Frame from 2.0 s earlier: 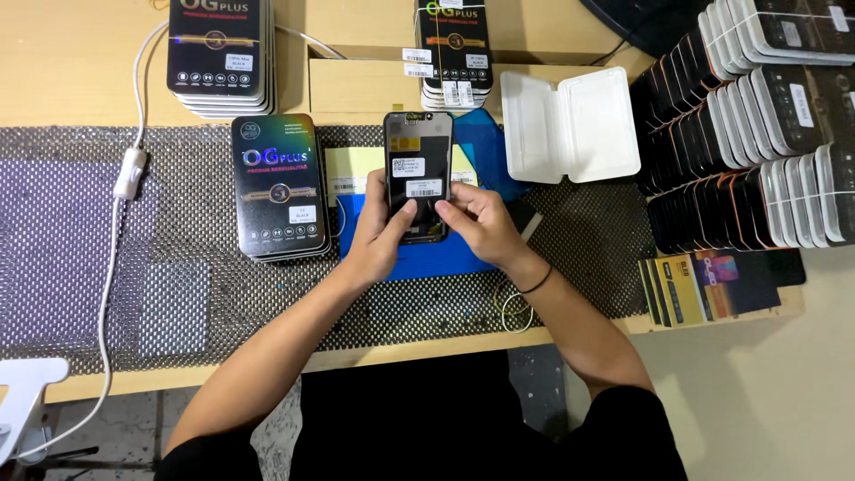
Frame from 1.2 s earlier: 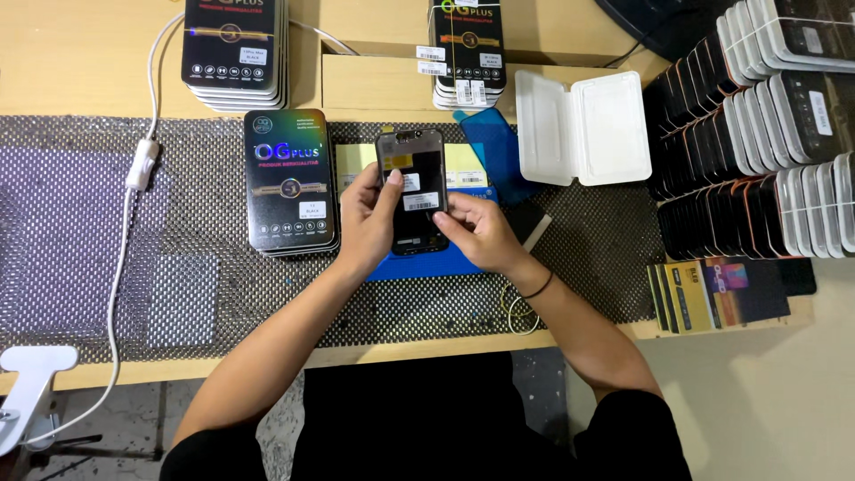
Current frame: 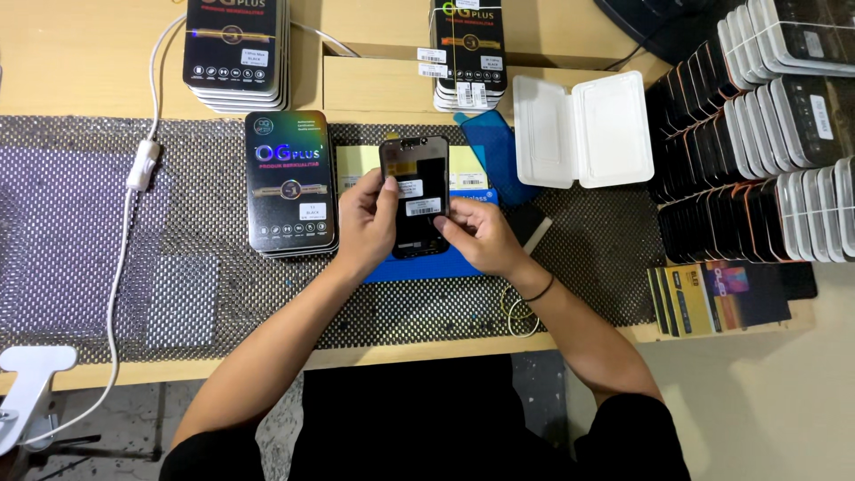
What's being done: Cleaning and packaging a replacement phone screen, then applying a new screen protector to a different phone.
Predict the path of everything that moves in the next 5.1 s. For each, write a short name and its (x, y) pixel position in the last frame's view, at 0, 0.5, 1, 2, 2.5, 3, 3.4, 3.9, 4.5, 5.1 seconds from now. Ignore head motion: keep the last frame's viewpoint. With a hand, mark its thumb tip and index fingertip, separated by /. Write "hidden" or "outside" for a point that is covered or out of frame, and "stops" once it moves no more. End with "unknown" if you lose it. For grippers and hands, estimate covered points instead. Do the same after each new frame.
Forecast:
left hand: (390, 175)/(406, 192) (407, 176)/(418, 173) (395, 180)/(418, 158) (391, 172)/(417, 156) (391, 172)/(417, 159) (388, 173)/(413, 163) (394, 172)/(415, 165) (401, 172)/(414, 182) (418, 177)/(418, 173) (423, 198)/(402, 161)

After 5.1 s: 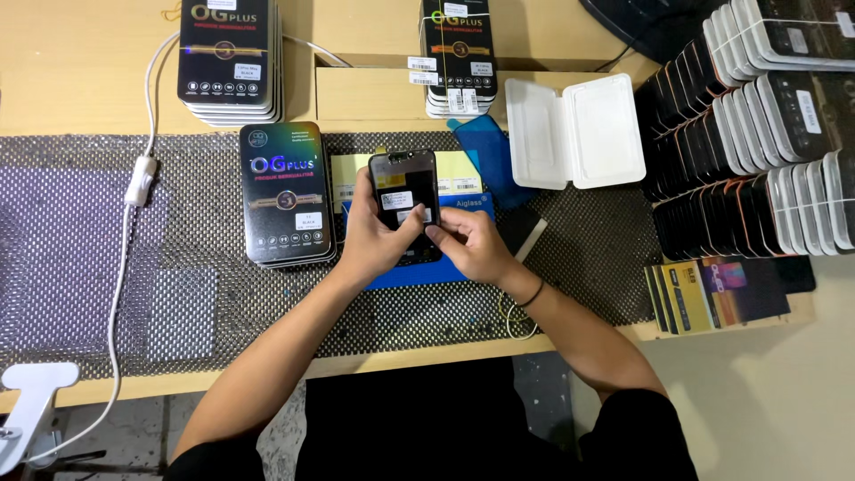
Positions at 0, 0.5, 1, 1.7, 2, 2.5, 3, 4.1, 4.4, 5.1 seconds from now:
replacement phone screen: (406, 207) (405, 208) (403, 208) (428, 183) (423, 185) (421, 184) (422, 182) (417, 177) (413, 178) (424, 182)
left hand: (417, 206)/(395, 170) (414, 206)/(392, 168) (419, 200)/(393, 171) (426, 203)/(414, 183) (423, 202)/(411, 197) (422, 201)/(410, 197) (419, 199)/(409, 193) (413, 193)/(405, 188) (407, 189)/(405, 168) (408, 193)/(414, 172)
right hand: (430, 231)/(420, 235) (431, 230)/(421, 235) (431, 232)/(423, 236) (440, 205)/(428, 202) (449, 216)/(431, 203) (443, 219)/(426, 196) (441, 216)/(429, 191) (438, 219)/(430, 200) (439, 216)/(431, 200) (452, 199)/(447, 179)

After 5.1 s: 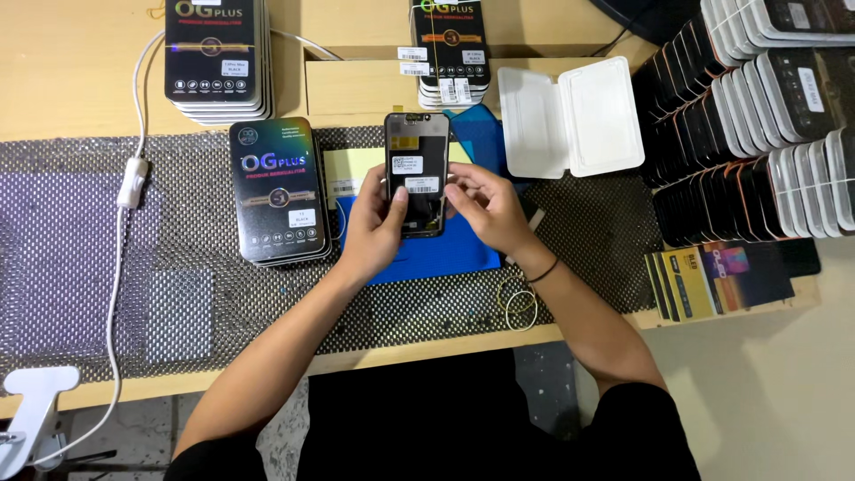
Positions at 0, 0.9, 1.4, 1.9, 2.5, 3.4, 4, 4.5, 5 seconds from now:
replacement phone screen: (417, 174) (434, 172) (341, 152) (361, 163) (419, 192) (479, 154) (457, 174) stops
white clamshell case with black OG Plus cover: (570, 119) (578, 125) (471, 155) (447, 195) (420, 201) stops
left hand: (401, 186)/(406, 163) (398, 185)/(401, 164) (338, 172)/(331, 140) (360, 170)/(355, 145) (421, 196)/(432, 170) (465, 283)/(457, 229) (431, 278)/(446, 238) stops
right hand: (446, 190)/(440, 170) (523, 158)/(531, 139) (445, 215)/(445, 193) (432, 231)/(420, 227) (460, 204)/(437, 170) (487, 148)/(497, 123) (466, 164)/(472, 142) (464, 164)/(467, 142) (456, 174)/(471, 147)

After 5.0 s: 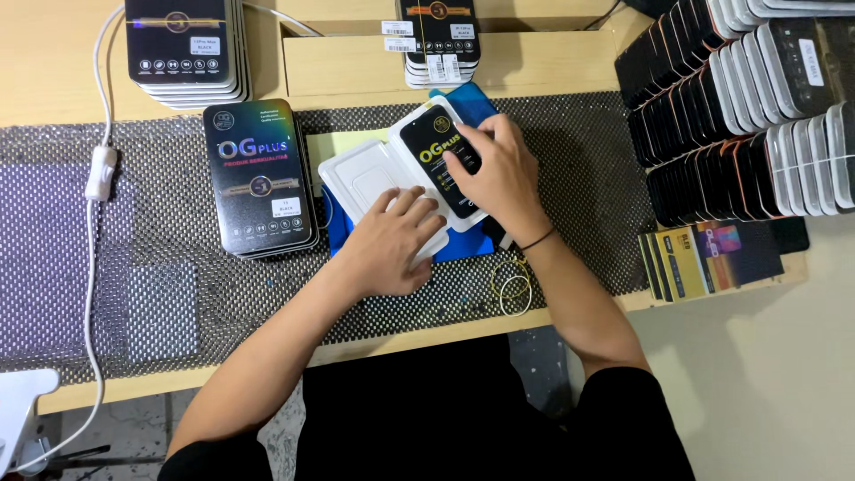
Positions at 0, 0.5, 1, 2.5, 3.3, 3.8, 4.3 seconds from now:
replacement phone screen: (445, 160) (441, 160) (454, 188) stops
blue translucent protective film: (473, 110) (473, 110) (477, 118) (440, 184) (387, 165) (377, 188) (404, 187)
left hand: (425, 266)/(438, 224) (424, 266)/(437, 224) (420, 268)/(433, 227) (395, 183)/(395, 154) (365, 185)/(360, 136) (373, 195)/(355, 171) (366, 175)/(353, 143)
right hand: (446, 157)/(460, 129) (449, 158)/(450, 129) (472, 134)/(478, 104) (434, 201)/(429, 172) (413, 208)/(404, 180) (391, 235)/(410, 214) (408, 212)/(409, 185)

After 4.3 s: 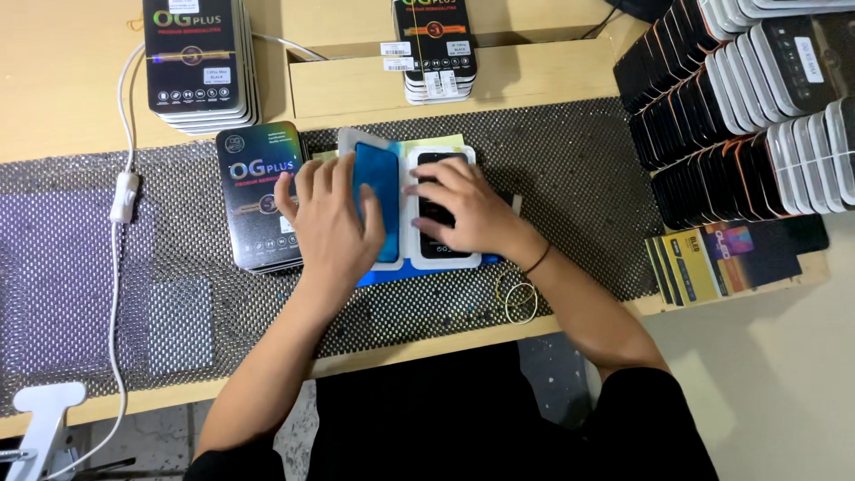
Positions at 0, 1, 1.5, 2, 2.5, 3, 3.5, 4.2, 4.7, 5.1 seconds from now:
white clamshell case with black OG Plus cover: (407, 202) (446, 204) (429, 202) (428, 203) (430, 201) (429, 190) (415, 194) (407, 202) stops
blue translucent protective film: (377, 200) hidden hidden hidden hidden hidden hidden (436, 176) (436, 203) (432, 204)
left hand: (366, 189)/(353, 159) (436, 242)/(441, 205) (453, 255)/(444, 204) (445, 247)/(445, 206) (436, 228)/(406, 175) (391, 198)/(393, 180) (384, 181)/(374, 159) (450, 229)/(379, 146) (432, 224)/(387, 153) (428, 221)/(385, 155)
right hand: (409, 223)/(410, 196) (449, 167)/(450, 136) (437, 165)/(442, 131) (442, 165)/(445, 129) (442, 168)/(470, 145) (441, 168)/(461, 120) (446, 162)/(447, 136) (433, 171)/(428, 168) (437, 175)/(430, 174) (441, 172)/(433, 172)

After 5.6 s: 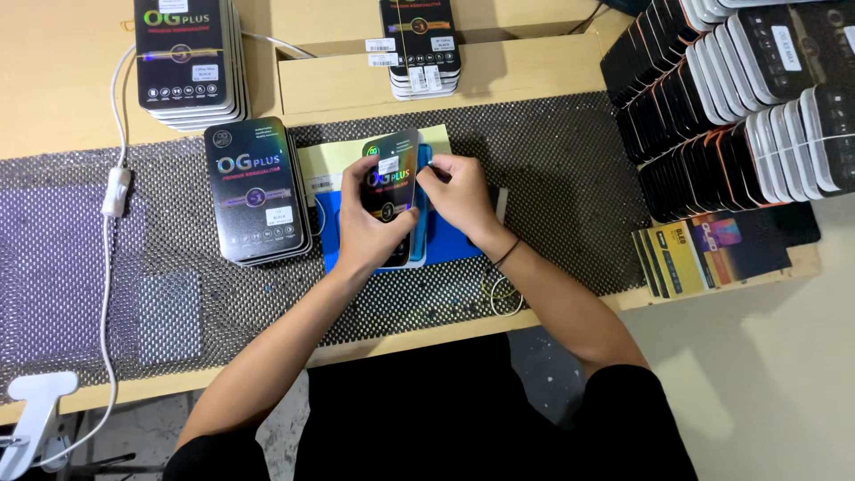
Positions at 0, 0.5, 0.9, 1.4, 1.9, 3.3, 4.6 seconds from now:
white clamshell case with black OG Plus cover: (393, 200) (394, 200) (396, 202) (396, 204) (400, 203) (360, 215) (397, 215)
blue translucent protective film: (422, 200) (424, 200) (428, 203) (431, 207) hidden (390, 211) (456, 179)
left hand: (411, 211)/(374, 153) (411, 212)/(378, 159) (414, 212)/(383, 162) (418, 216)/(389, 162) (439, 154)/(422, 129) (295, 135)/(300, 132) (327, 161)/(332, 146)
right hand: (428, 170)/(426, 185) (428, 172)/(429, 190) (434, 172)/(433, 186) (433, 179)/(431, 191) (428, 178)/(421, 180) (404, 185)/(405, 165) (462, 139)/(473, 102)

